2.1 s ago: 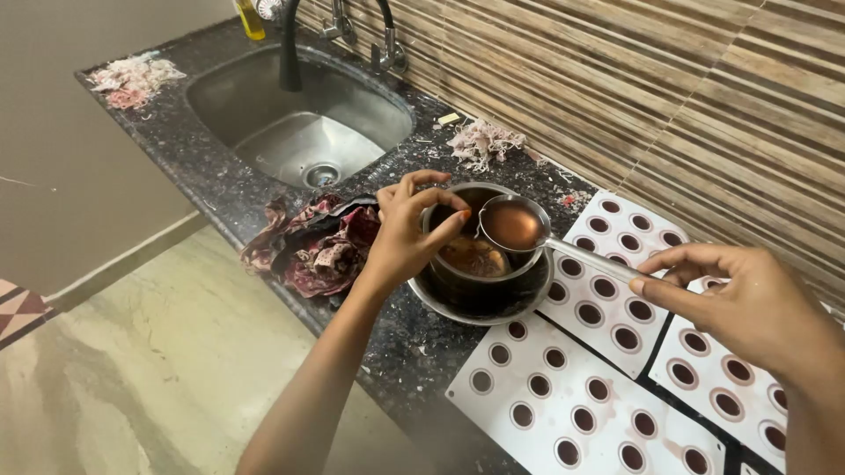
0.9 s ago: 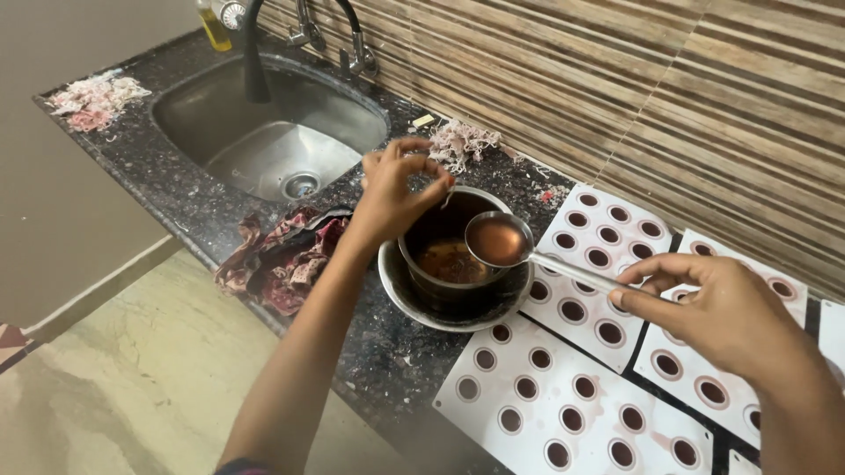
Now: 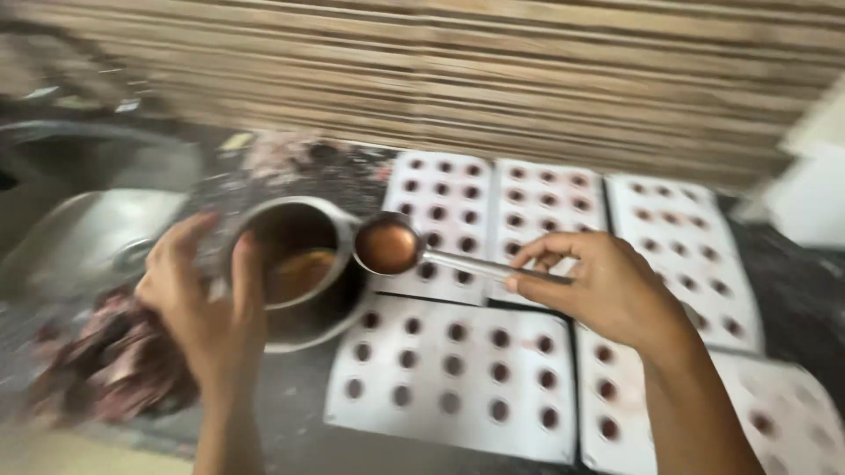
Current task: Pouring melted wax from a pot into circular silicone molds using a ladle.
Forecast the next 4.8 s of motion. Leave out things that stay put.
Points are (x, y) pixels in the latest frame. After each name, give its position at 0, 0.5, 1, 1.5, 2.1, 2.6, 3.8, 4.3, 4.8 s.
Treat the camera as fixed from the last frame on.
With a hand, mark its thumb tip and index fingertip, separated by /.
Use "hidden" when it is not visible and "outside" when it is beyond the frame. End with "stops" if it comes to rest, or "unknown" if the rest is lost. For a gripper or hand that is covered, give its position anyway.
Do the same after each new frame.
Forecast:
steel ladle: (442, 259) (834, 419) outside outside outside outside outside outside outside
left hand: (249, 243)/(211, 222) (649, 392)/(644, 360) (746, 407)/(744, 386) (731, 361)/(736, 358) (754, 368)/(750, 365) (740, 359)/(739, 353) (752, 357)/(751, 358) stops
right hand: (515, 286)/(521, 272) outside outside outside outside outside outside outside outside

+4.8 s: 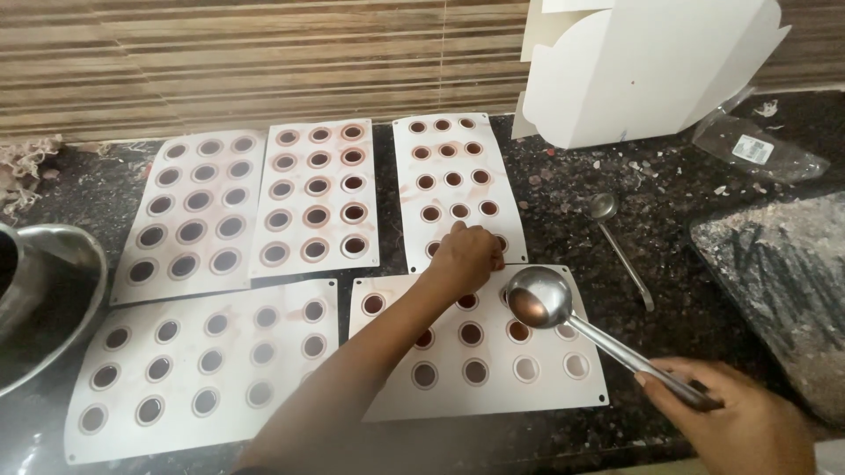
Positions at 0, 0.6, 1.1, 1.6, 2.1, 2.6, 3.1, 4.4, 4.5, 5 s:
steel ladle: (586, 330) (585, 339) (579, 345) (603, 325) (604, 315) (586, 373) (609, 322) (588, 339) (586, 342) (582, 366)
right hand: (655, 393)/(662, 376) (655, 411)/(662, 392) (647, 418)/(655, 390) (658, 393)/(667, 379) (658, 377)/(668, 364) (656, 465)/(655, 425) (664, 392)/(676, 377) (634, 407)/(646, 395) (634, 408)/(645, 394) (636, 428)/(648, 413)

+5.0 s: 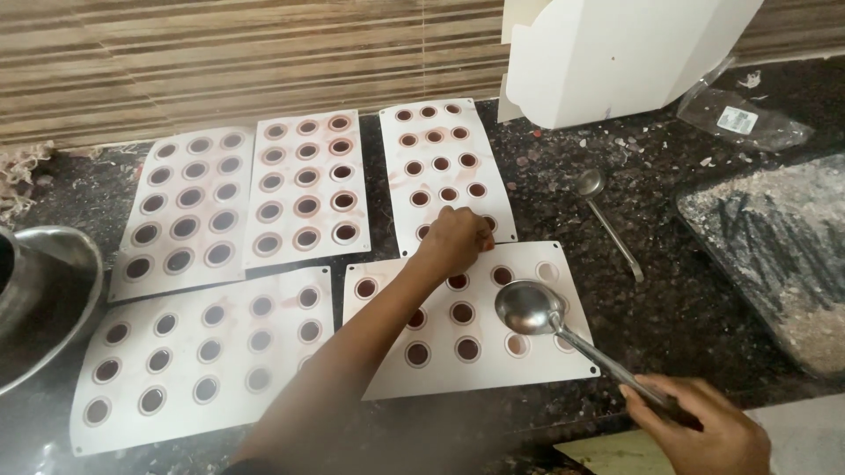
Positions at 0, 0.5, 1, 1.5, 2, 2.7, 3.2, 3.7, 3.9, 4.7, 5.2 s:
steel ladle: (576, 342) (575, 360) (586, 300) (583, 320) (580, 346) (592, 298) (590, 327) (576, 359) (583, 342) (582, 352) (596, 328)
right hand: (629, 399)/(642, 384) (643, 422)/(656, 406) (638, 355)/(652, 346) (627, 375)/(642, 367) (628, 404)/(638, 389) (640, 347)/(652, 330) (637, 377)/(650, 364) (635, 418)/(645, 396) (640, 407)/(645, 397) (626, 416)/(638, 397) (639, 396)/(647, 394)

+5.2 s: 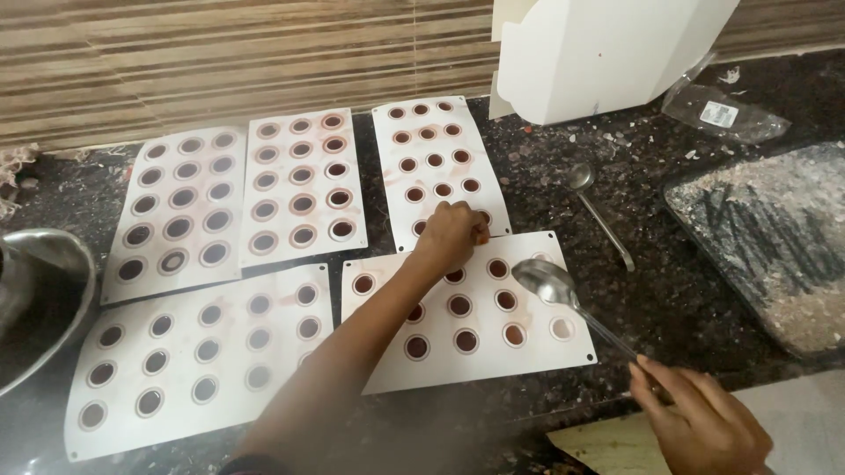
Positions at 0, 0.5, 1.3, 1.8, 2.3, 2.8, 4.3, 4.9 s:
steel ladle: (589, 319) (579, 336) (592, 346) (569, 372) (395, 334) (99, 270) (92, 304) (96, 303)
steel pot of melted wax: (7, 290) (7, 290) (7, 290) (7, 290) (7, 290) (7, 290) (27, 303) (10, 302)
left hand: (474, 236)/(481, 237) (469, 238)/(479, 240) (464, 232)/(470, 236) (374, 270)/(377, 264) (166, 331)/(164, 313) outside outside outside
right hand: (632, 383)/(639, 381) (627, 404)/(620, 392) (634, 427)/(636, 413) (611, 441)/(620, 427) unknown

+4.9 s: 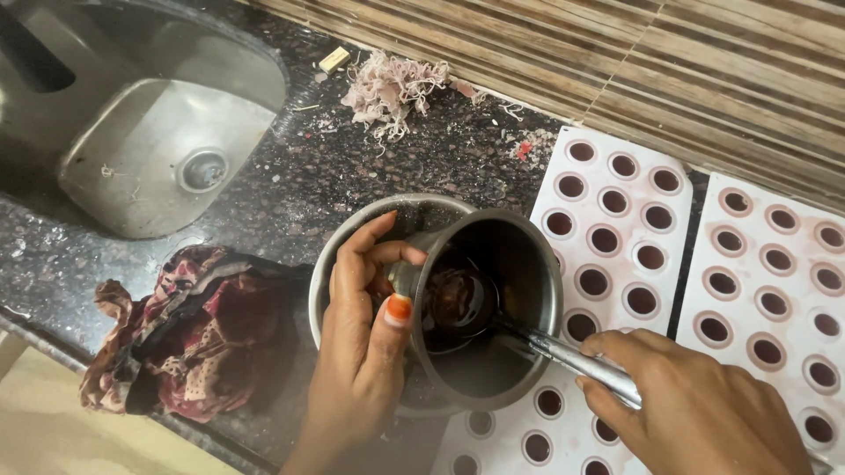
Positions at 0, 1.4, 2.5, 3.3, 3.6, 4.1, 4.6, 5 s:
steel ladle: (531, 338) (712, 459) outside outside outside outside outside outside
steel pot of melted wax: (485, 310) (449, 321) stops
left hand: (401, 287)/(385, 222) (294, 266)/(315, 251) outside outside outside outside outside outside/(611, 463)
right hand: (600, 399)/(598, 367) outside outside outside outside outside outside outside

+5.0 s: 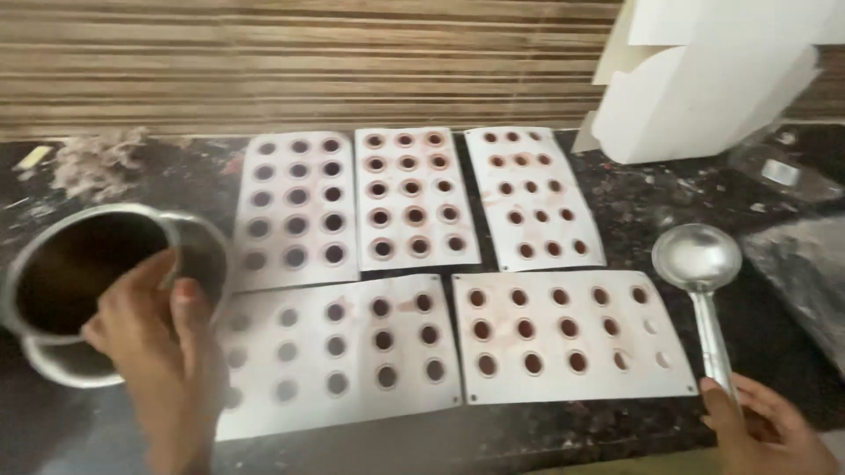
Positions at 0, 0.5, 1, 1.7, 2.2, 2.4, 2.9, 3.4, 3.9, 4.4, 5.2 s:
steel ladle: (706, 321) (430, 253) (248, 245) (266, 279) (270, 281) (268, 280) (263, 285) (270, 280) (354, 297) (657, 337) (735, 385)
steel pot of melted wax: (95, 280) (95, 280) (174, 258) (193, 253) (199, 255) (201, 255) (204, 260) (182, 268) (157, 263) (157, 263) hidden
left hand: (204, 288)/(183, 266) (3, 257)/(64, 261) (66, 223)/(83, 204) (90, 231)/(96, 206) (89, 231)/(104, 207) (89, 229)/(107, 207) (90, 232)/(102, 209) (47, 241)/(75, 228) (16, 287)/(24, 274) (409, 278)/(380, 238) (623, 365)/(612, 325)
right hand: (714, 385)/(733, 388) (486, 315)/(494, 297) (287, 264)/(304, 242) (275, 294)/(290, 278) (281, 295)/(294, 283) (278, 295)/(292, 284) (282, 300)/(292, 282) (315, 306)/(327, 284) (410, 329)/(416, 310) (717, 431)/(726, 410) (766, 459)/(783, 446)

